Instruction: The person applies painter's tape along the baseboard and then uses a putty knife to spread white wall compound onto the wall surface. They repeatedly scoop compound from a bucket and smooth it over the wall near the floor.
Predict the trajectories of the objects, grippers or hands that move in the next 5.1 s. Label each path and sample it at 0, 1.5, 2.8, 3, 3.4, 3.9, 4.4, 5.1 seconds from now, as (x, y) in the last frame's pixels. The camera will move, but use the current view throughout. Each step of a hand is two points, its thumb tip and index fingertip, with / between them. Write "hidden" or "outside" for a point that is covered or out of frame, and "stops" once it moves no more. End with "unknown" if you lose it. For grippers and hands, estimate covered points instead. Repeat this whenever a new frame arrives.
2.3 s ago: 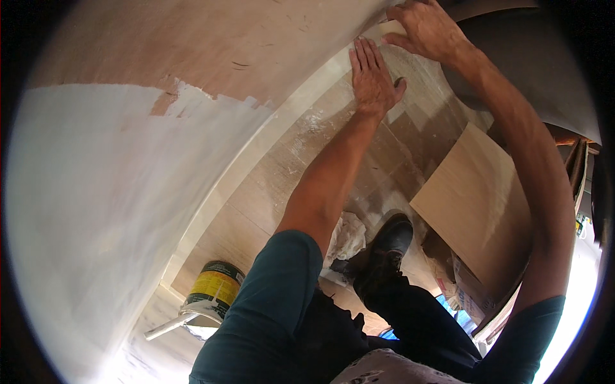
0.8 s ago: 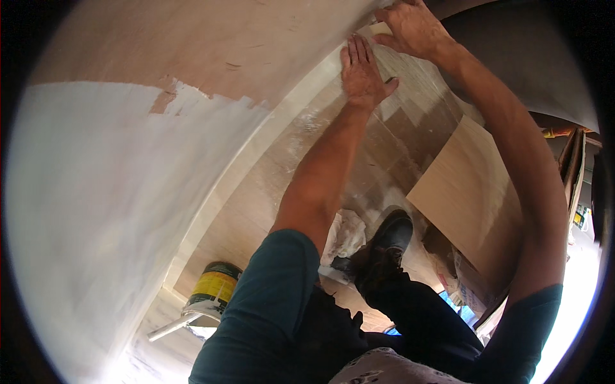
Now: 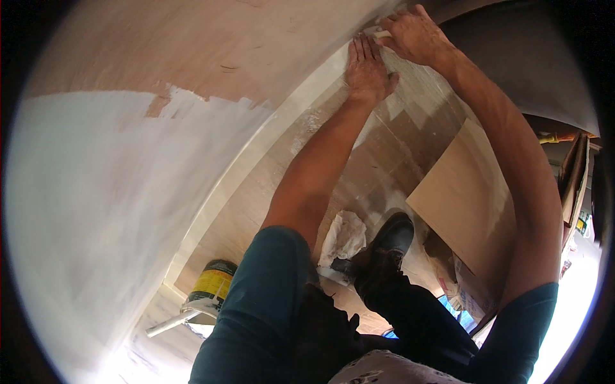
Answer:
roll of masking tape: (384, 34) (471, 9) (435, 33) (434, 34) (452, 25) (463, 28) (444, 26) (426, 18)
left hand: (398, 72)/(370, 39) (414, 69)/(372, 33) (397, 79)/(372, 41) (405, 72)/(381, 33) (420, 67)/(391, 26) (418, 68)/(391, 24) (415, 69)/(389, 22) (410, 67)/(391, 23)
right hand: (384, 42)/(386, 24) outside (430, 40)/(438, 22) (430, 42)/(439, 25) (447, 26)/(455, 10) (462, 27)/(472, 18) (440, 28)/(446, 14) (425, 22)/(437, 13)

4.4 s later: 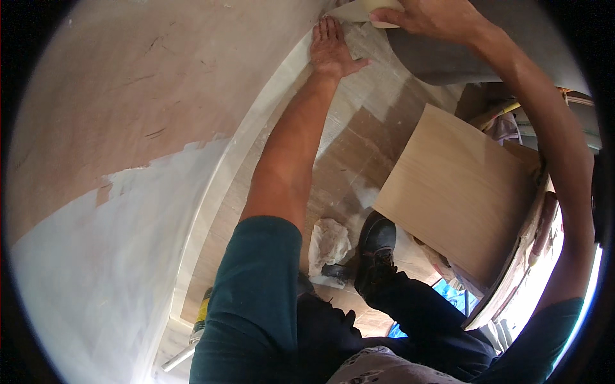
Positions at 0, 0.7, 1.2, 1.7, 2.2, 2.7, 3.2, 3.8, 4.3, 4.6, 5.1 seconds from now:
roll of masking tape: (386, 12) (367, 7) (377, 3) (397, 10) (376, 9) (380, 10) (366, 14) (353, 47) (355, 60) (357, 60) (361, 60)
left hand: (370, 61)/(335, 19) (365, 60)/(337, 19) (362, 61)/(326, 31) (375, 47)/(341, 13) (371, 46)/(340, 13) (375, 45)/(345, 12) (368, 47)/(342, 12) (344, 76)/(311, 42) unknown
right hand: (382, 16)/outside (367, 12)/outside (376, 6)/outside (394, 4)/outside (373, 3)/outside (378, 1)/outside (363, 5)/outside (349, 42)/(358, 36) (353, 51)/(355, 44) (337, 57)/(339, 48) (352, 127)/(349, 121)

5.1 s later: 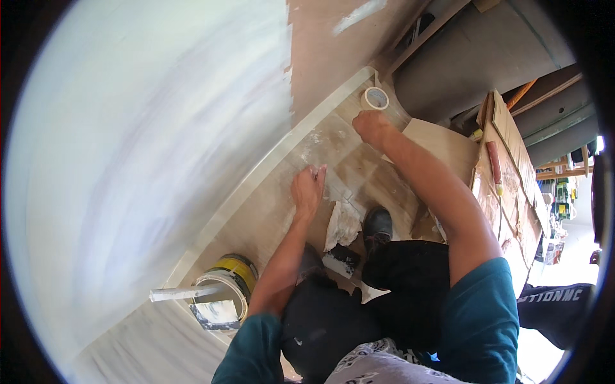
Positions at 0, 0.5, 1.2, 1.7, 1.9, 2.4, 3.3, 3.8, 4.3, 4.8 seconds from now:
dark putty scraper with white-coated edge: (341, 260) (341, 260) (341, 260) (346, 261) (350, 262) (356, 266) (286, 234) (273, 245) (211, 216) outside
metal putty scraper covered in white compound: (215, 314) (215, 314) (215, 314) (215, 314) (215, 314) (215, 314) (217, 307) (209, 321) (188, 370) (266, 380)
left hand: (323, 170)/(313, 174) (303, 242)/(302, 247) (326, 261)/(313, 254) (333, 261)/(328, 256) (339, 253)/(335, 247) (350, 257)/(351, 249) (205, 322)/(207, 325) (199, 332)/(196, 333) (177, 349)/(173, 340) (259, 366)/(262, 370)
right hand: (365, 132)/(364, 130) (341, 169)/(341, 163) (322, 201)/(321, 198) (327, 224)/(324, 220) (319, 213)/(316, 210) (326, 208)/(324, 204) (287, 226)/(271, 227) (262, 243)/(261, 241) (218, 209)/(209, 196) (258, 376)/outside

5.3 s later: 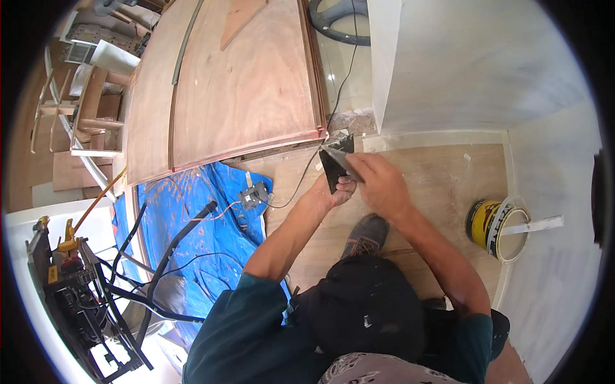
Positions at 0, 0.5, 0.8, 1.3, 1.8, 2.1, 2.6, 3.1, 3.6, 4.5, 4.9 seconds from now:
dark putty scraper with white-coated edge: (342, 162) (305, 181) (316, 154) (341, 134) (365, 138) (359, 139) (352, 149) (354, 151) (353, 156) (362, 158) (353, 181)
metal putty scraper covered in white compound: (336, 165) (318, 149) (309, 163) (313, 165) (321, 161) (319, 159) (310, 156) (317, 154) (321, 161) (312, 150) (322, 160)
left hand: (342, 158)/(346, 158) (323, 153)/(329, 156) (318, 153)/(326, 157) (321, 154)/(339, 164) (307, 146)/(310, 146) (304, 148)/(304, 146) (307, 145)/(292, 148) (317, 145)/(298, 141) (328, 154)/(305, 141) (308, 139)/(296, 139) (330, 151)/(308, 137)
right hand: (361, 181)/(348, 160) (324, 191)/(314, 173) (329, 170)/(327, 149) (353, 148)/(349, 136) (366, 141)/(370, 135) (356, 142)/(359, 135) (345, 157)/(341, 146) (345, 161)/(342, 145) (343, 169)/(339, 155) (349, 161)/(347, 146) (348, 183)/(343, 171)

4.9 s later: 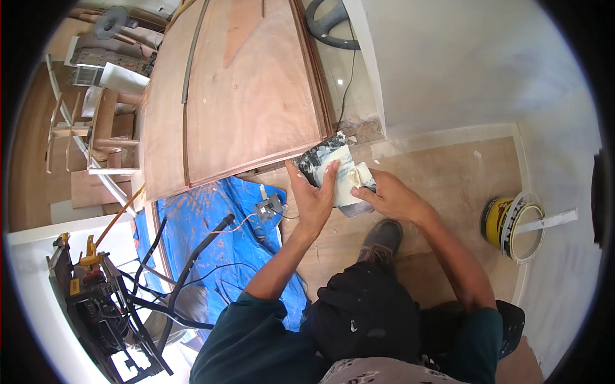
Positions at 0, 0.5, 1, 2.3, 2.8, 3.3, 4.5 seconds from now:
dark putty scraper with white-coated edge: (360, 190) (360, 211) (363, 195) (372, 204) (367, 166) (369, 155) (356, 176)
metal putty scraper covered in white compound: (329, 171) (338, 176) (333, 160) (342, 178) (340, 167) (343, 164) (328, 168)
left hand: (335, 162)/(312, 150) (347, 171)/(327, 154) (336, 150)/(320, 144) (348, 172)/(329, 162) (335, 157)/(328, 158) (345, 155)/(331, 153) (318, 157)/(317, 151)
right hand: (355, 192)/(351, 180) (361, 208)/(367, 206) (358, 179)/(361, 163) (369, 192)/(370, 184) (365, 168)/(361, 151) (371, 158)/(367, 139) (373, 175)/(359, 172)

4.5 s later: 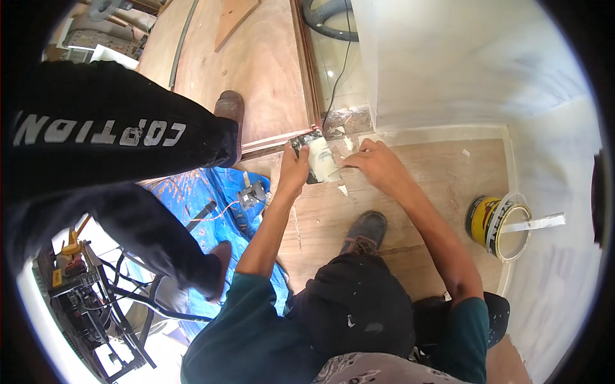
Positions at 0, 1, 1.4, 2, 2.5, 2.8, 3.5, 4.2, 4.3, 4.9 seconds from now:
dark putty scraper with white-coated edge: (344, 167) (335, 182) (330, 180) (332, 168) (326, 170) (328, 158) (336, 159) (334, 156) (334, 167) (337, 142)
metal putty scraper covered in white compound: (315, 157) (317, 153) (323, 146) (326, 145) (328, 138) (336, 133) (327, 142) (332, 136) (329, 138) (329, 129)
left hand: (305, 146)/(304, 140) (301, 157)/(321, 145) (289, 154)/(325, 140) (288, 136)/(315, 133) (294, 130)/(323, 114) (306, 132)/(334, 115) (346, 162)/(341, 138) (334, 157)/(333, 138) (335, 163)/(337, 141) (339, 154)/(336, 137)
right hand: (361, 167)/(347, 163) (345, 190)/(335, 172) (337, 187)/(329, 167) (336, 175)/(332, 164) (337, 178)/(326, 160) (338, 166)/(331, 148) (341, 168)/(339, 152) (343, 167)/(338, 154) (345, 173)/(338, 158) (339, 149)/(337, 134)

